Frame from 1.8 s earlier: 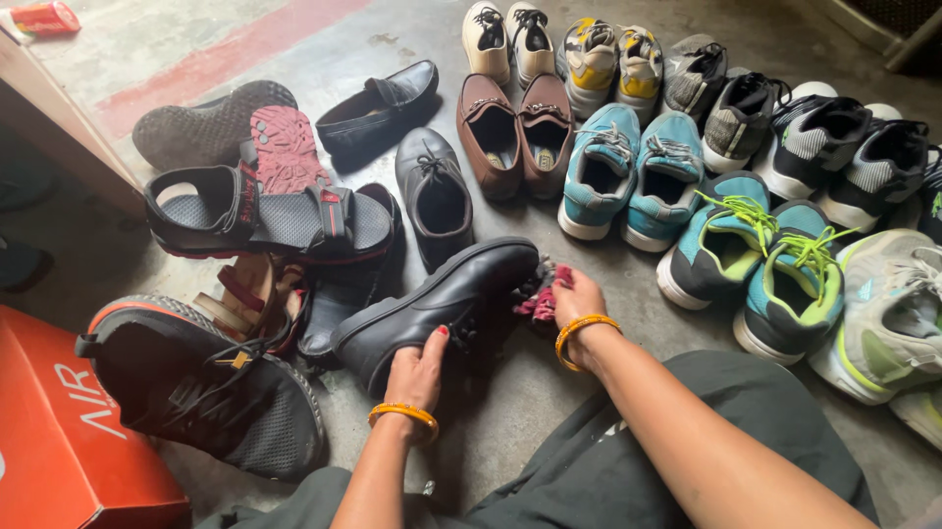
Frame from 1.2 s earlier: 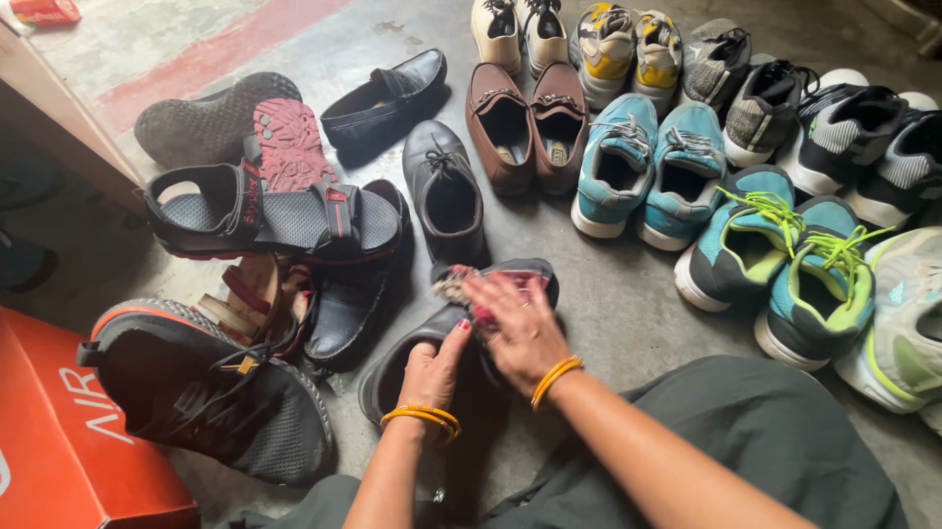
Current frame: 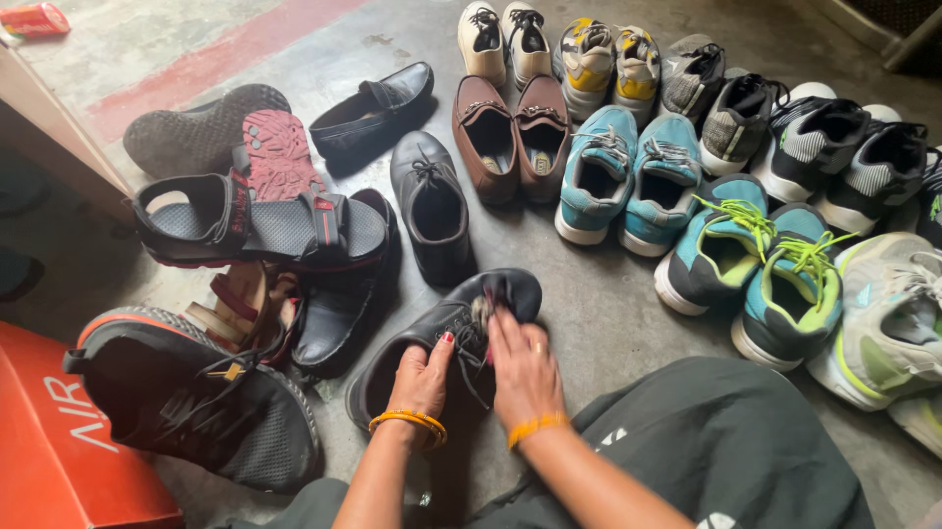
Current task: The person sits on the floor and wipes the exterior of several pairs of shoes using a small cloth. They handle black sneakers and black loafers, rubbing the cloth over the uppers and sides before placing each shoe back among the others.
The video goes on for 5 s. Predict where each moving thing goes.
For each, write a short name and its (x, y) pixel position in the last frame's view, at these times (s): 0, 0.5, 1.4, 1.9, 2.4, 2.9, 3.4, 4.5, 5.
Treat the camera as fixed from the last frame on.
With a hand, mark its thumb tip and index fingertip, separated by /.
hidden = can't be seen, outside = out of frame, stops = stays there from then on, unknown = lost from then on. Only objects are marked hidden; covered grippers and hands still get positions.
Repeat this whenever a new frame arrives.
small red and grey cloth: (490, 306) (514, 266) (468, 343) (474, 324) (454, 346) (478, 324) (481, 315) (427, 307) (490, 305)
left hand: (448, 335)/(450, 348) (447, 336)/(447, 345) (432, 325)/(441, 340) (433, 320)/(448, 327) (426, 315)/(445, 323) (423, 318)/(439, 319) (420, 319)/(437, 319) (402, 318)/(461, 300) (487, 340)/(480, 364)
right hand: (509, 363)/(494, 312) (524, 286)/(526, 249) (473, 399)/(475, 341) (489, 365)/(477, 320) (458, 412)/(450, 357) (490, 358)/(486, 311) (496, 352)/(486, 310) (476, 323)/(438, 298) (509, 306)/(475, 297)

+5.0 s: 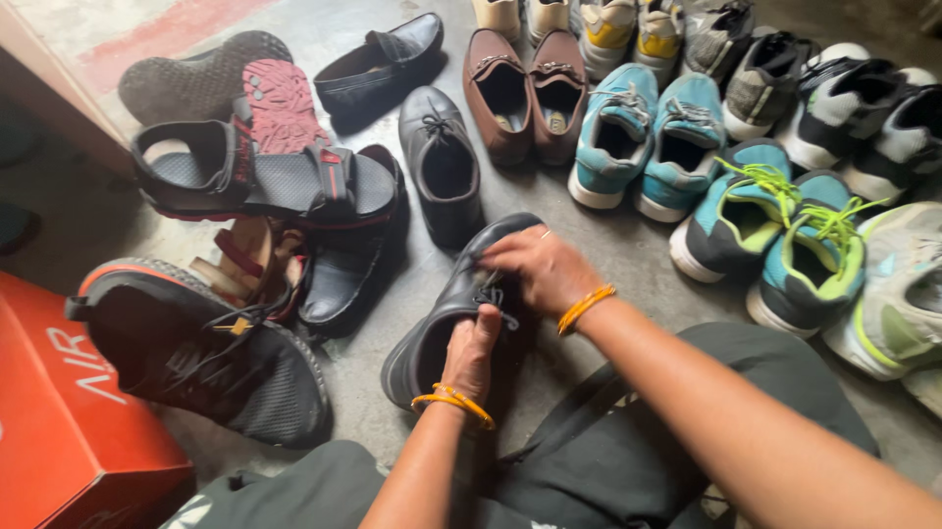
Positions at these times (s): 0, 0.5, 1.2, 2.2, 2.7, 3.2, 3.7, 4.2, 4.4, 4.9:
black leather lace-up shoe: (459, 306) (468, 329) (441, 283) (418, 278) (435, 279) (436, 280) (445, 280) stops
small red and grey cloth: (493, 267) (441, 338) (412, 258) (427, 238) (388, 267) (367, 284) (349, 284) (359, 283) stops
left hand: (488, 304)/(478, 331) (544, 347)/(536, 317) (401, 265)/(439, 259) (330, 292)/(362, 298) (347, 291)/(397, 263) (328, 296)/(403, 264) (328, 294)/(400, 264) (326, 290)/(401, 257) (328, 287)/(405, 256) (333, 286)/(406, 260)
right hand: (512, 269)/(478, 260) (437, 344)/(430, 336) (425, 272)/(418, 263) (428, 259)/(430, 256) (407, 301)/(404, 293) (398, 318)/(384, 308) (375, 316)/(361, 311) (377, 314)/(359, 307) stops

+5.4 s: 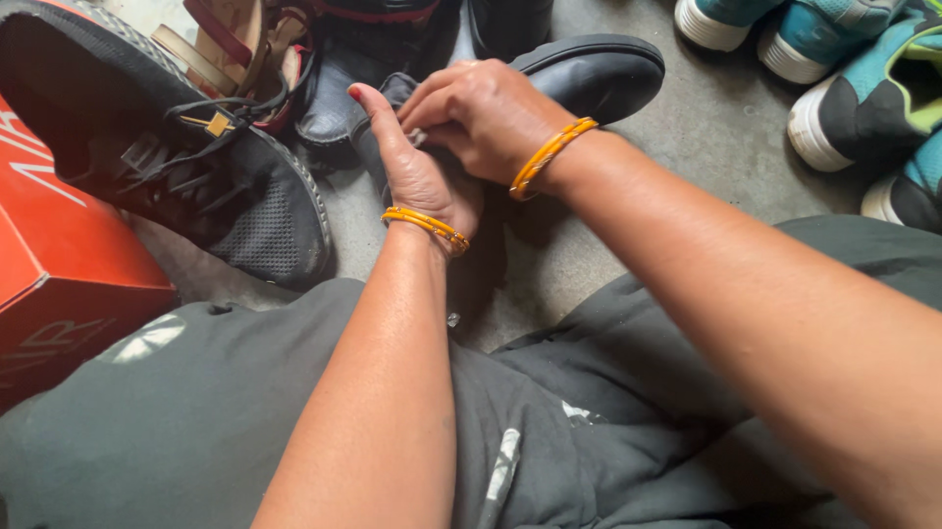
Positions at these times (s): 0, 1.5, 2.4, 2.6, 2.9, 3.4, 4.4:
small red and grey cloth: (403, 100) (415, 98) (404, 99) (399, 96) (419, 105) (408, 107) (512, 69)
left hand: (353, 93)/(456, 76) (348, 79)/(477, 63) (347, 82)/(451, 62) (348, 82)/(455, 64) (353, 81)/(476, 69) (344, 79)/(460, 64) (381, 76)/(489, 65)
right hand: (430, 137)/(409, 131) (456, 128)/(429, 119) (435, 133)/(408, 121) (431, 136)/(406, 122) (457, 130)/(430, 120) (450, 133)/(421, 128) (532, 90)/(515, 80)

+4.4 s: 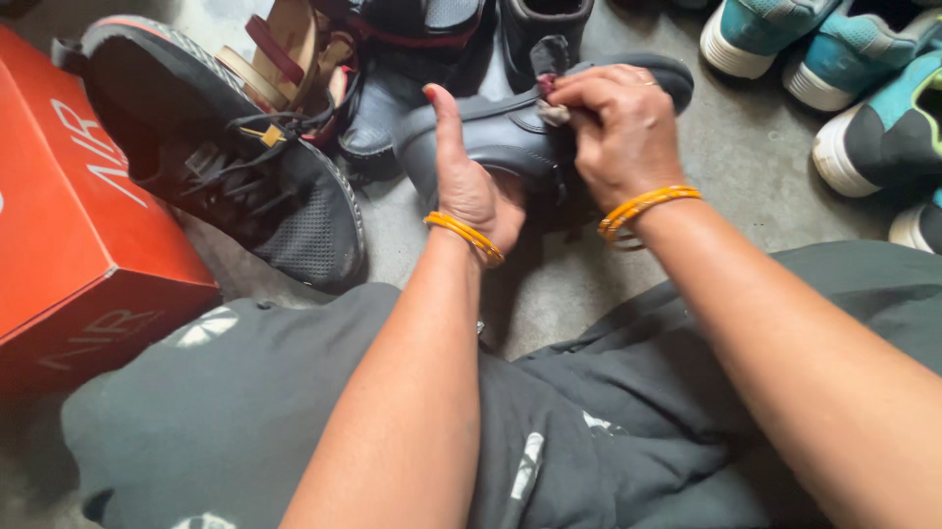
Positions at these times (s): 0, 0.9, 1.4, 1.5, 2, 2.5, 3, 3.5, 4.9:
black leather lace-up shoe: (530, 132) (533, 114) (538, 135) (542, 139) (543, 153) (545, 174) (546, 147) (551, 163) (545, 152)
small red and grey cloth: (551, 85) (599, 28) (562, 64) (565, 67) (567, 81) (566, 103) (559, 107) (602, 6) (532, 68)
left hand: (426, 89)/(527, 81) (450, 70)/(587, 75) (447, 84)/(575, 109) (477, 78)/(575, 100) (569, 132)/(575, 149) (554, 154)/(551, 181) (515, 126)/(538, 143) (498, 123)/(512, 122) (517, 157)/(518, 152)
right hand: (569, 106)/(553, 97) (618, 45)/(599, 30) (581, 62)/(560, 51) (584, 64)/(566, 52) (601, 91)/(568, 66) (597, 123)/(568, 96) (570, 157)/(563, 106) outside (560, 81)/(541, 48)

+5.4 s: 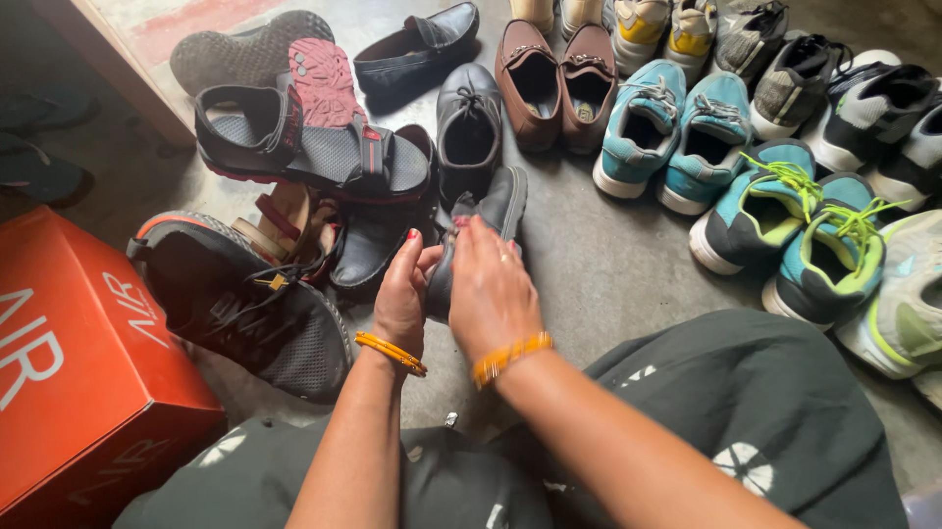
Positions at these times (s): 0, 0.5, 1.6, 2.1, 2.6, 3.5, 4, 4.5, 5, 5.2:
black leather lace-up shoe: (478, 242) (485, 245) (477, 269) (487, 247) (475, 208) (469, 216) (473, 240) (436, 221) (419, 214) (414, 226)
small red and grey cloth: (461, 217) (441, 263) (447, 211) (438, 185) (426, 151) (445, 145) (406, 158) (424, 186) (450, 240) (476, 248)
left hand: (412, 232)/(448, 249) (407, 227)/(465, 243) (372, 231)/(463, 216) (373, 207)/(486, 200) (334, 136)/(460, 156) (409, 178)/(461, 166) (366, 171)/(458, 148) (381, 191)/(422, 165) (356, 204)/(403, 176) (339, 213)/(385, 188)
right hand: (467, 269)/(470, 230) (458, 309)/(455, 253) (460, 219)/(476, 224) (433, 161)/(470, 175) (424, 173)/(454, 150) (454, 185)/(458, 153) (411, 176)/(416, 152) (429, 259)/(424, 191) (445, 291)/(442, 229) (489, 299)/(470, 246)

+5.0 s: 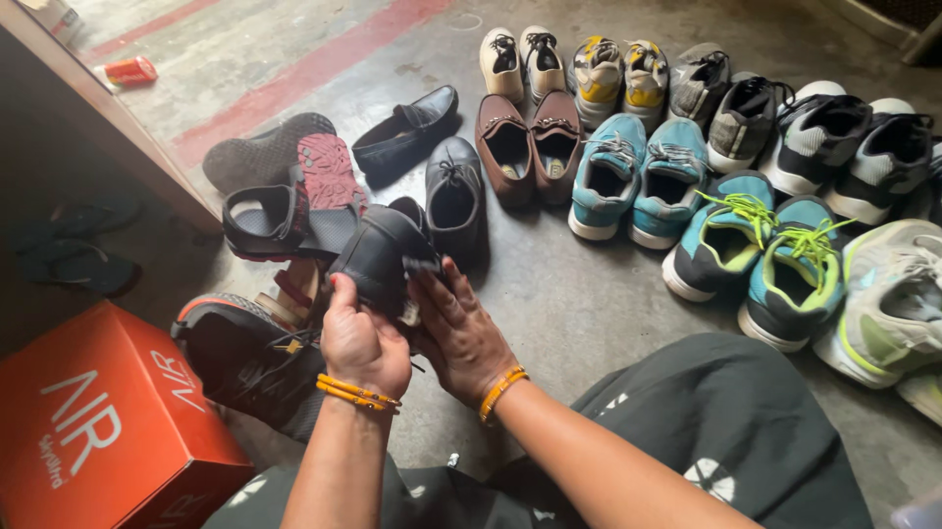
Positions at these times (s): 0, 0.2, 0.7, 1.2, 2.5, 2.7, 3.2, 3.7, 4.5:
black leather lace-up shoe: (390, 272) (389, 282) (386, 281) (379, 273) (370, 259) (378, 267) (378, 278) (400, 273) (376, 301)
small red and grey cloth: (418, 291) (446, 294) (369, 237) (372, 208) (386, 228) (425, 266) (428, 268) (488, 295) (435, 279)
left hand: (336, 270)/(375, 242) (324, 278)/(362, 253) (322, 286)/(357, 257) (336, 266)/(372, 255) (405, 275)/(404, 286) (416, 289)/(407, 318) (438, 300)/(420, 326) (451, 309)/(434, 340) (441, 297)/(425, 338)
right hand: (419, 334)/(409, 283) (462, 338)/(438, 293) (390, 290)/(385, 228) (372, 267)/(372, 213) (412, 265)/(396, 239) (451, 301)/(427, 274) (452, 279)/(438, 261) (502, 298)/(495, 279) (465, 315)/(445, 283)

